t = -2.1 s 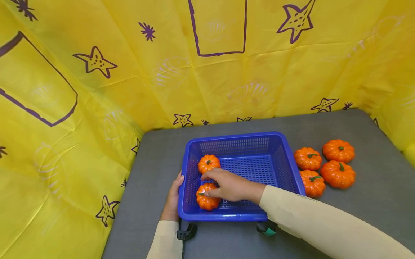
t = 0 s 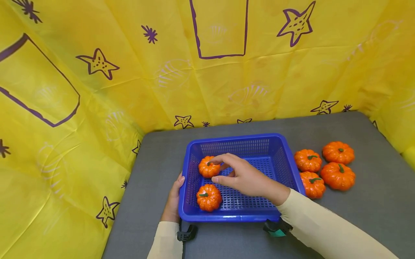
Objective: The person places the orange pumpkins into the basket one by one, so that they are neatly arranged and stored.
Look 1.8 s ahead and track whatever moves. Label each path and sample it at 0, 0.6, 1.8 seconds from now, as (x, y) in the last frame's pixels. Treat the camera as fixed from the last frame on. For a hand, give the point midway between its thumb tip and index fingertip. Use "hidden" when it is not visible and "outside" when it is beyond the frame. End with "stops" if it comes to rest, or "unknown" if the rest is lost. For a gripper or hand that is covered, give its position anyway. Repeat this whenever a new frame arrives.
right hand: (209, 172) (222, 164) (255, 154)

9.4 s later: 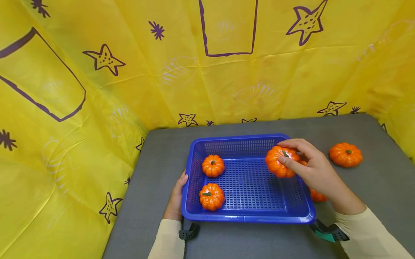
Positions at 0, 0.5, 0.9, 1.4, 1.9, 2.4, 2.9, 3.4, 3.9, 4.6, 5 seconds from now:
orange pumpkin with green stem: (283, 161) (276, 160) (267, 156) (256, 155) (247, 156) (238, 156) (235, 157) (236, 162) (236, 163) stops
right hand: (280, 154) (271, 153) (263, 149) (251, 148) (240, 148) (231, 148) (228, 150) (228, 156) (231, 155) stops

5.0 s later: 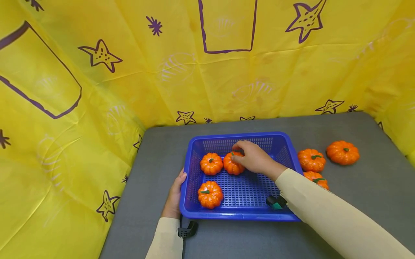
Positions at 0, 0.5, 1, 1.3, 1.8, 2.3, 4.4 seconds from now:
right hand: (230, 154) (230, 150) (230, 145) (232, 141) (240, 133) (251, 128) (312, 128)

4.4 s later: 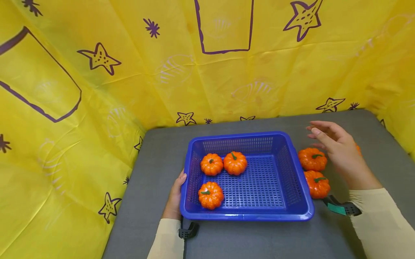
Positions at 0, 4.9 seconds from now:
right hand: (312, 127) (352, 134)

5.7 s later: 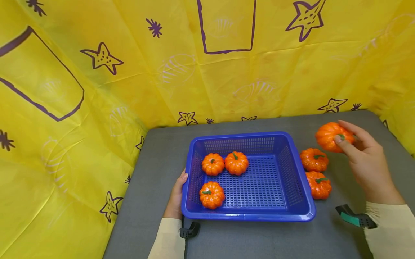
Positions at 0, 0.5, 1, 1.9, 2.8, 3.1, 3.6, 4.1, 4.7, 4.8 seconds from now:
orange pumpkin with green stem: (335, 137) (324, 139) (312, 146) (286, 157) (257, 175) (251, 179) (241, 189) (242, 193) (243, 196) (243, 197)
right hand: (338, 131) (327, 133) (315, 138) (286, 153) (254, 170) (247, 174) (235, 183) (236, 187) (237, 192) (237, 192)

